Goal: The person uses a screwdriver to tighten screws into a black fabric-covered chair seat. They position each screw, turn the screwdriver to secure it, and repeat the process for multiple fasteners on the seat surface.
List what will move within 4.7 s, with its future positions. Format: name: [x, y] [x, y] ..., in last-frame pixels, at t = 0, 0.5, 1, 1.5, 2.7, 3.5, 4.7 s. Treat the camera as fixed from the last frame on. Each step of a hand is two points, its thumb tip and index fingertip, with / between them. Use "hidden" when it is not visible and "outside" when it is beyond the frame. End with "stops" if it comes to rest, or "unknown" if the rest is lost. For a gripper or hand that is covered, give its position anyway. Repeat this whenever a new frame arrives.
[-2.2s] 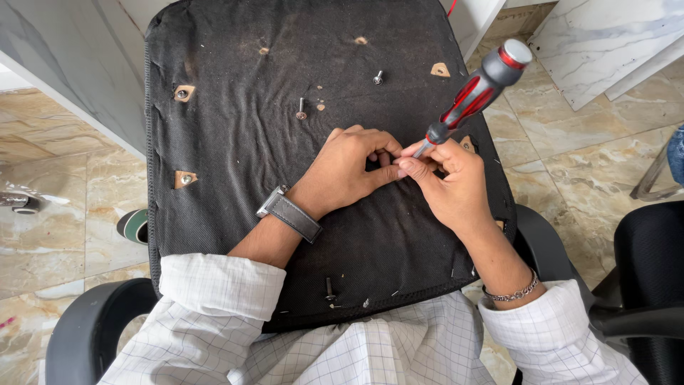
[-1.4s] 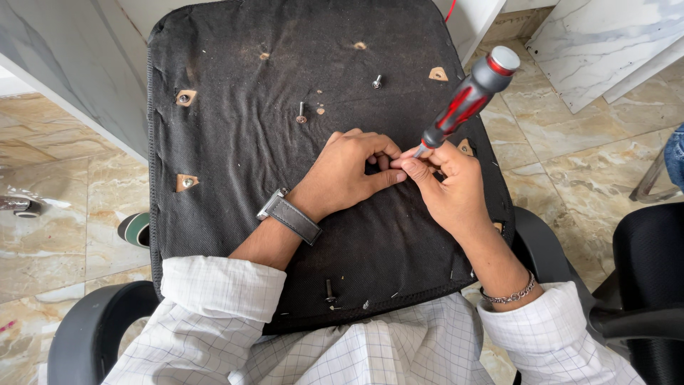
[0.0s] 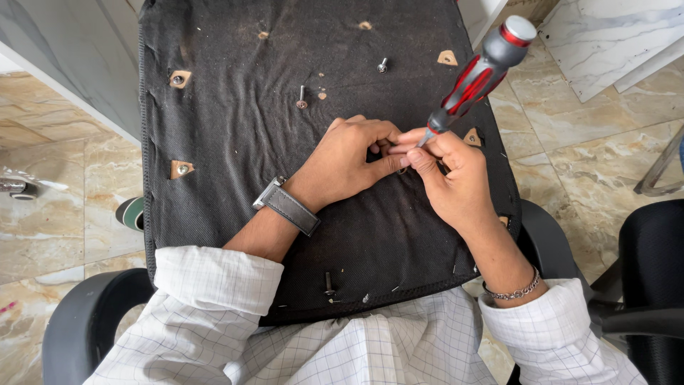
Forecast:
red and grey screwdriver: [463, 95] [455, 109] [432, 103] [399, 95] [413, 97] [403, 87] [444, 112]
left hand: [413, 162]/[402, 153] [406, 164]/[406, 148] [422, 146]/[415, 122] [425, 148]/[420, 129] [413, 146]/[408, 134] [404, 148]/[406, 129] [417, 162]/[423, 139]
right hand: [411, 149]/[404, 141] [404, 156]/[413, 149] [407, 153]/[417, 157] [410, 154]/[409, 136] [400, 154]/[397, 149] [392, 156]/[388, 143] [403, 159]/[407, 144]

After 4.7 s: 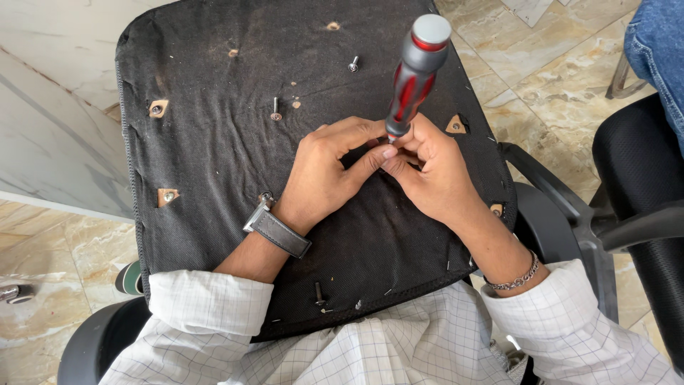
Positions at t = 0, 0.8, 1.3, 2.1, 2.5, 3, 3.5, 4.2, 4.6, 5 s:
red and grey screwdriver: [408, 96] [374, 88] [377, 94] [386, 93] [365, 87] [378, 81] [384, 92] [399, 94] [385, 90] [378, 92]
left hand: [394, 153]/[395, 128] [387, 149]/[392, 125] [389, 147]/[397, 115] [393, 151]/[400, 133] [387, 147]/[391, 118] [388, 147]/[393, 129] [391, 150]/[394, 137] [396, 149]/[399, 133] [396, 149]/[401, 122] [394, 148]/[397, 125]
right hand: [380, 153]/[381, 136] [378, 154]/[368, 147] [377, 157]/[366, 137] [380, 156]/[377, 157] [380, 156]/[373, 149] [383, 158]/[375, 145] stops

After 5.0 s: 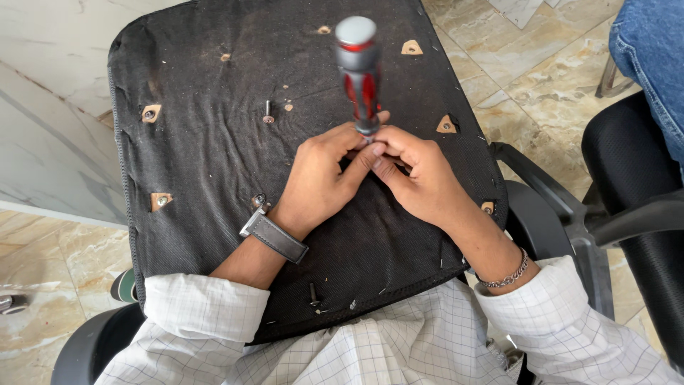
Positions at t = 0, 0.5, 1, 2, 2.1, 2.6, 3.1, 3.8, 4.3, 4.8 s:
red and grey screwdriver: [363, 94] [360, 96] [392, 92] [396, 108] [389, 102] [367, 91] [370, 91] [373, 84] [360, 89] [377, 92]
left hand: [381, 149]/[384, 127] [377, 149]/[373, 145] [381, 147]/[383, 126] [389, 155]/[380, 140] [386, 150]/[379, 135] [379, 146]/[367, 138] [379, 146]/[371, 138] [376, 144]/[371, 129] [378, 146]/[376, 125] [381, 149]/[380, 130]

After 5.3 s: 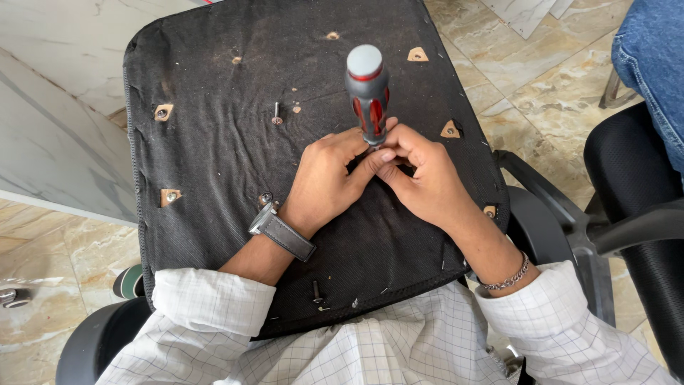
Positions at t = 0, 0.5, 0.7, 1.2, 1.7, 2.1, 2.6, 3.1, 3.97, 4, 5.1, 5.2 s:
red and grey screwdriver: [371, 113] [382, 102] [393, 104] [381, 103] [372, 100] [369, 110] [377, 92] [423, 67] [419, 78] [417, 76] [399, 103] [399, 108]
metal screw with washer head: [277, 113] [277, 113] [277, 113] [277, 113] [277, 113] [277, 113] [277, 113] [277, 113] [295, 143] [302, 144] [329, 134] [327, 132]
left hand: [391, 156]/[387, 143] [385, 149]/[389, 138] [390, 154]/[391, 139] [391, 152]/[388, 145] [389, 151]/[383, 150] [391, 154]/[387, 148] [392, 149]/[382, 142] [245, 135]/[249, 101] [291, 149]/[297, 134] [297, 151]/[303, 136] [324, 138]/[320, 132] [321, 135]/[318, 132]
right hand: [372, 162]/[376, 156] [378, 157]/[371, 148] [376, 157]/[379, 149] [376, 154]/[383, 155] [377, 157]/[371, 152] [376, 162]/[373, 154] [378, 157]/[381, 151] [385, 137]/[388, 133] [379, 141]/[379, 137] [378, 141]/[379, 138] [370, 152]/[375, 146] [369, 158]/[370, 153]

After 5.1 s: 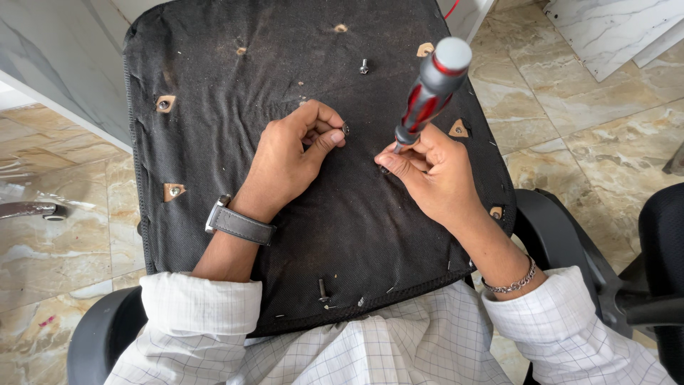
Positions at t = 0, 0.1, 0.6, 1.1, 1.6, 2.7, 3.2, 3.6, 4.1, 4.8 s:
red and grey screwdriver: [422, 109] [421, 115] [427, 110] [429, 100] [440, 105] [431, 95] [429, 90] [418, 106] [495, 100] [465, 152]
metal screw with washer head: [343, 129] [341, 126] [339, 125] [337, 124] [337, 132] [355, 152] [349, 136] [351, 139] [338, 123] [337, 141]
left hand: [341, 133]/[338, 126] [338, 129]/[336, 125] [336, 129]/[334, 121] [338, 132]/[345, 106] [345, 138]/[336, 118] [368, 162]/[355, 155] [354, 143]/[355, 134] [357, 146]/[352, 137] [350, 136]/[353, 109] [342, 127]/[353, 118]
right hand: [384, 155]/[391, 149] [383, 160]/[384, 156] [384, 152]/[390, 149] [388, 151]/[391, 146] [388, 153]/[389, 151] [385, 154]/[392, 150] [392, 152]/[380, 146] [387, 159]/[386, 152] [407, 122]/[404, 131] [395, 126]/[394, 137]

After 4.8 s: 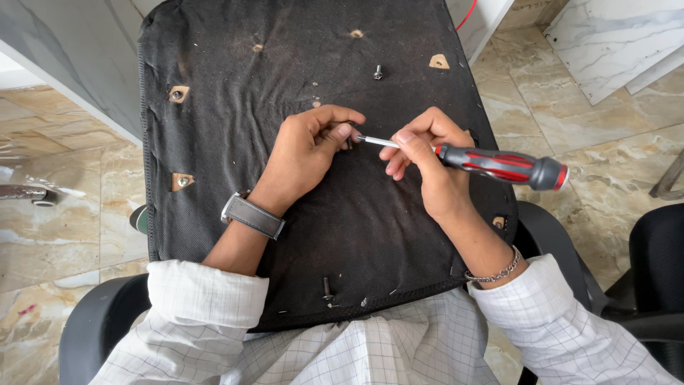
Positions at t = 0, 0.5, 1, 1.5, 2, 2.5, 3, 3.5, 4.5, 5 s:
red and grey screwdriver: [470, 159] [466, 158] [468, 153] [469, 158] [465, 152] [528, 144] [616, 116] [614, 104] [576, 97] [576, 80]
metal screw with washer head: [354, 137] [350, 145] [347, 147] [352, 140] [364, 138] [378, 135] [476, 121] [485, 130] hidden hidden
left hand: [350, 126]/[361, 118] [351, 128]/[366, 125] [352, 128]/[364, 126] [354, 131]/[366, 128] [360, 138]/[368, 126] [384, 143]/[390, 117] [485, 130]/[487, 116] [487, 138]/[493, 120] [493, 154]/[498, 141] [493, 145]/[493, 138]
right hand: [403, 129]/[401, 140] [397, 136]/[396, 145] [398, 137]/[394, 148] [402, 134]/[399, 144] [395, 139]/[393, 150] [472, 112]/[473, 116] [549, 102]/[520, 112] [544, 102]/[516, 126] [538, 101]/[519, 121] [534, 108]/[517, 114]

